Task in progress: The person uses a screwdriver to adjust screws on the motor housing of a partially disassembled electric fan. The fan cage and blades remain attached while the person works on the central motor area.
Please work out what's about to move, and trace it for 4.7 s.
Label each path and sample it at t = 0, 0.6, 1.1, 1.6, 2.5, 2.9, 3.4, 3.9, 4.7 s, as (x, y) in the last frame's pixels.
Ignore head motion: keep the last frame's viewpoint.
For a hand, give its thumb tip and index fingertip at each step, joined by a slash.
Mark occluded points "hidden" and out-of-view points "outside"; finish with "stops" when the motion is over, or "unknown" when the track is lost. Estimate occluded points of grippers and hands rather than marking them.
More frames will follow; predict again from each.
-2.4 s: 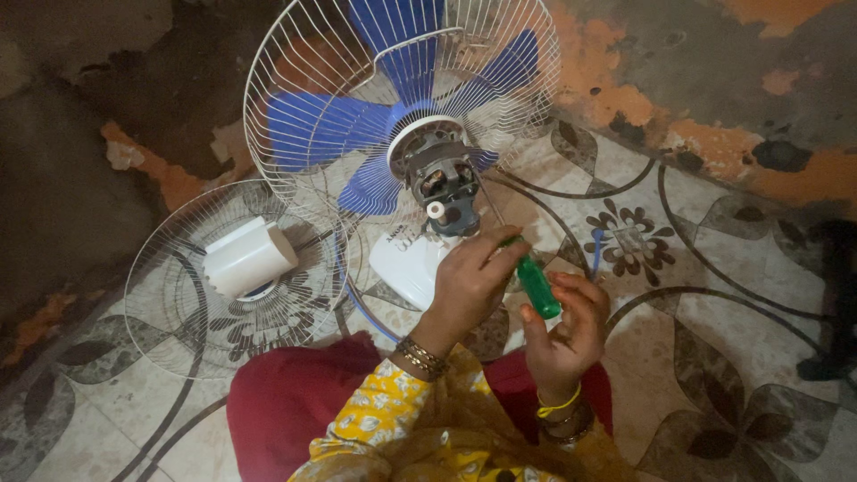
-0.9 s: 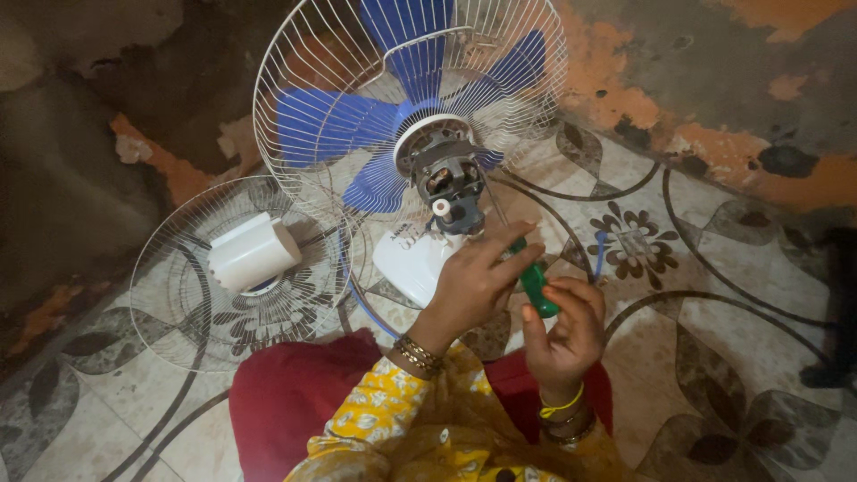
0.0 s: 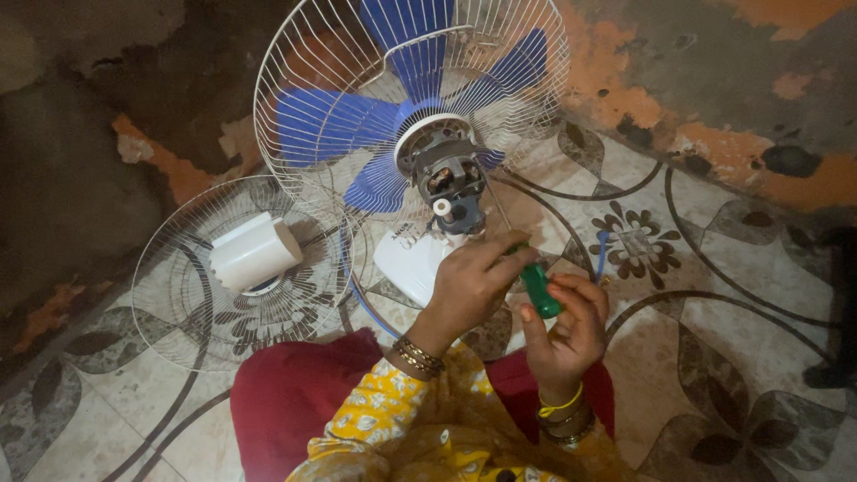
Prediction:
right hand: (526, 303)/(553, 287) (527, 300)/(541, 290) (517, 301)/(544, 287) (519, 303)/(552, 288) (519, 305)/(543, 291) (513, 303)/(539, 284) (509, 309)/(538, 287) (506, 314)/(537, 290) (506, 313)/(512, 301)

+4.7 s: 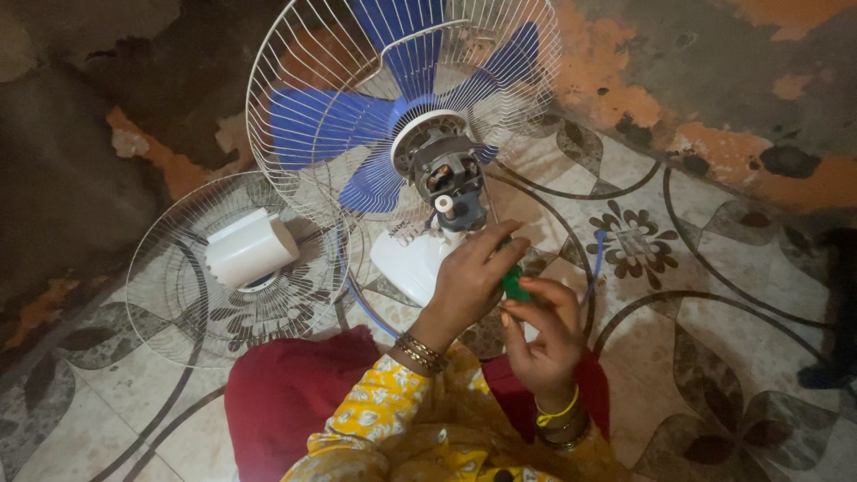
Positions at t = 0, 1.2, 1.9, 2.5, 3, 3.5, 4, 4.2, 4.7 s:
green-handled screwdriver: (503, 245) (534, 243) (502, 259) (474, 358) (469, 347) (465, 337) (461, 328) (483, 303) (476, 276)
left hand: (510, 269)/(523, 242) (481, 241)/(481, 216) (476, 238)/(457, 217) (470, 247)/(452, 218) (463, 284)/(463, 272) (460, 358)/(453, 351) (465, 341)/(464, 324) (455, 319)/(453, 312) (448, 313)/(452, 313)
right hand: (503, 311)/(510, 300) (558, 298)/(561, 283) (501, 329)/(501, 331) (509, 269)/(510, 261) (434, 343)/(438, 319) (443, 329)/(465, 333) (464, 310)/(461, 322) (505, 294)/(509, 289) (505, 287)/(522, 276)

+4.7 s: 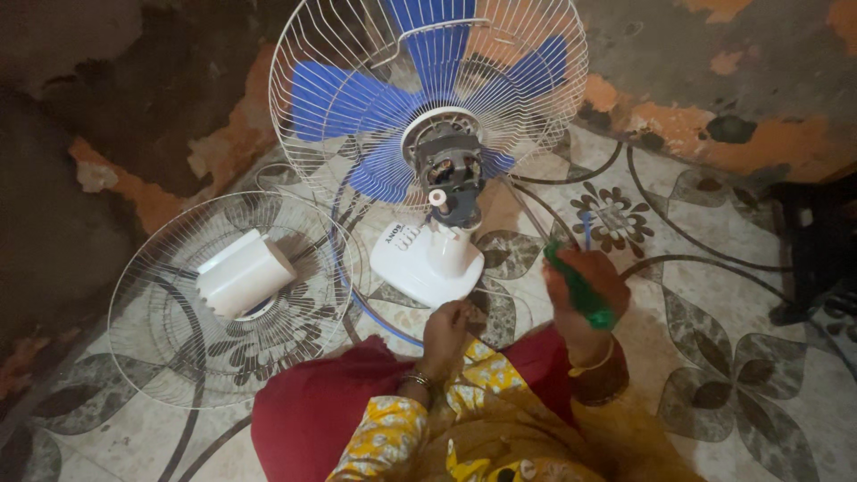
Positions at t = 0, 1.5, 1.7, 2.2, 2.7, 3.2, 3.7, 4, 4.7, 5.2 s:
green-handled screwdriver: (554, 250) (518, 240) (513, 240) (512, 244) (525, 241) (527, 242) (520, 240) (510, 243) (492, 257) (492, 262)
left hand: (467, 309)/(469, 308) (465, 303)/(469, 304) (483, 291)/(493, 299) (499, 268)/(509, 265) (491, 268)/(507, 260) (499, 274)/(513, 263) (493, 277)/(510, 258) (478, 278)/(497, 258) (458, 287)/(487, 265) (473, 286)/(501, 265)
right hand: (549, 266)/(564, 253) (514, 258)/(526, 241) (506, 260)/(519, 245) (501, 275)/(518, 253) (511, 315)/(533, 268) (513, 323)/(535, 269) (529, 272)/(506, 218) (507, 254)/(471, 227) (498, 244)/(475, 232) (498, 358)/(523, 307)

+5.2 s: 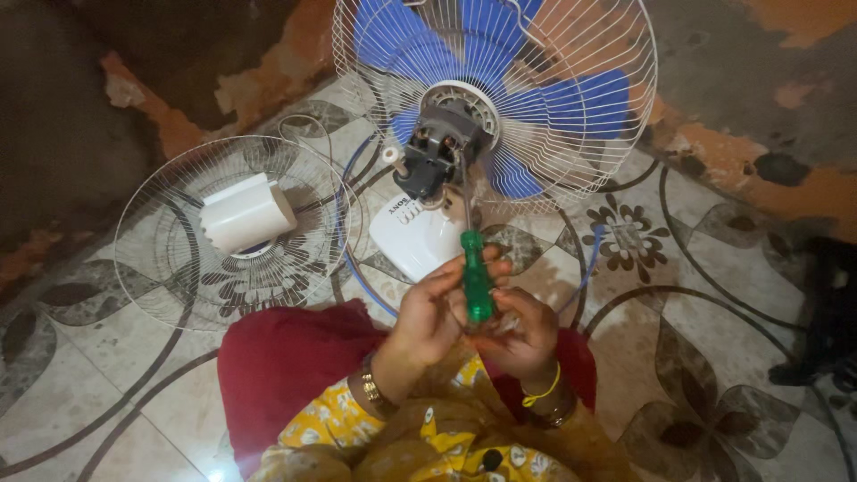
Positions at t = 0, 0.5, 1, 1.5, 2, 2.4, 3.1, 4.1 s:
green-handled screwdriver: (471, 241) (491, 259) (476, 228) (466, 223) (494, 254) (491, 253) (463, 242) (453, 239)
left hand: (457, 265)/(491, 250) (479, 280)/(500, 274) (453, 208)/(455, 208) (451, 216)/(446, 211) (468, 233)/(467, 262) (501, 262)/(520, 245) (456, 270)/(475, 231) (447, 264)/(465, 227)
right hand: (467, 341)/(502, 296) (490, 301)/(515, 288) (466, 223)/(484, 202) (450, 225)/(470, 200) (499, 233)/(499, 238) (436, 349)/(450, 342) (416, 311)/(428, 316) (418, 325)/(434, 259)

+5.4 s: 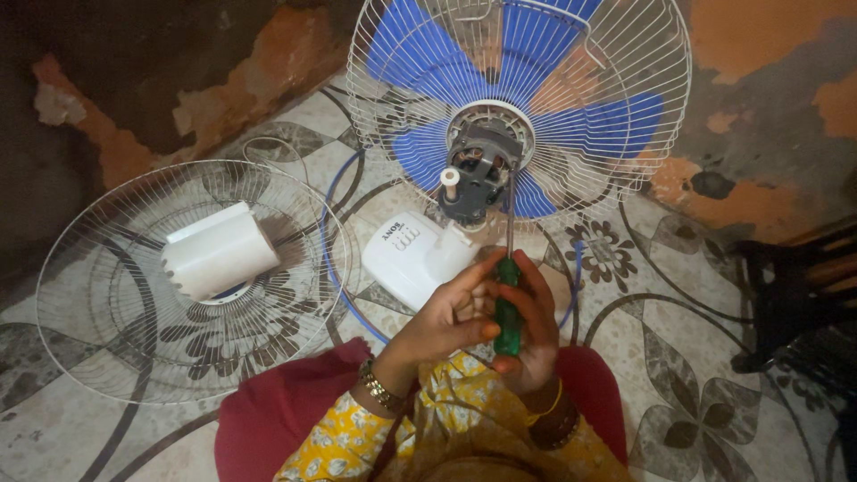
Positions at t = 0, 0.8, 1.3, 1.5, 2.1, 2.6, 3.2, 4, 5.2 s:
green-handled screwdriver: (508, 265) (491, 265) (491, 258) (491, 256) (526, 257) (545, 252) (568, 251) stops
left hand: (495, 331)/(504, 253) (491, 296)/(487, 255) (479, 288)/(490, 256) (477, 286)/(489, 254) (487, 287)/(484, 227) (492, 285)/(480, 227) (489, 285)/(479, 237) (486, 285)/(481, 247) (486, 288)/(486, 252)
right hand: (508, 370)/(501, 285) (456, 361)/(505, 281) (457, 344)/(491, 313) (456, 340)/(489, 307) (502, 346)/(524, 322) (551, 337)/(567, 310) (591, 335)/(606, 309) (588, 345)/(597, 313) (569, 295)/(615, 295)

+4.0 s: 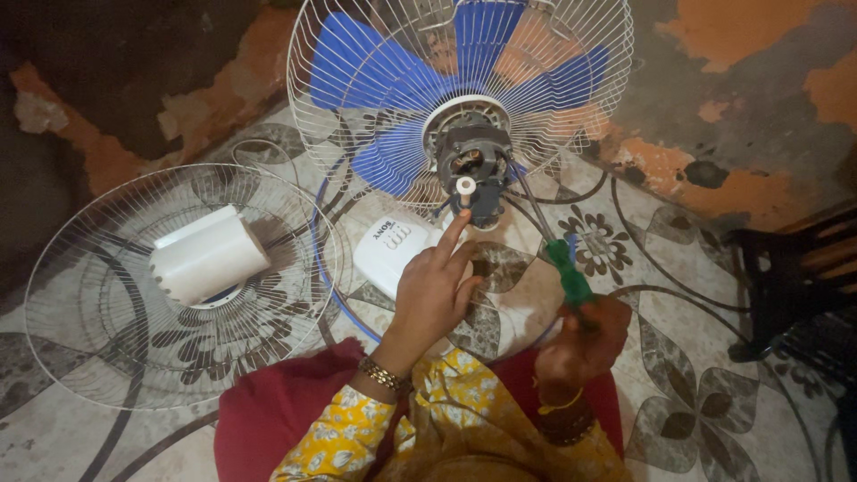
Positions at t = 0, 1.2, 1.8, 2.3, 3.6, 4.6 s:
green-handled screwdriver: (556, 249) (557, 252) (551, 254) (566, 250) (538, 254) (525, 252)
left hand: (478, 283)/(472, 246) (478, 287)/(477, 251) (479, 287)/(479, 251) (479, 288)/(482, 250) (512, 310)/(508, 276) (518, 310)/(535, 286)
right hand: (579, 340)/(587, 309) (560, 292)/(604, 290) (586, 308)/(592, 277) (577, 289)/(619, 291) (530, 297)/(545, 294) (508, 323)/(552, 310)

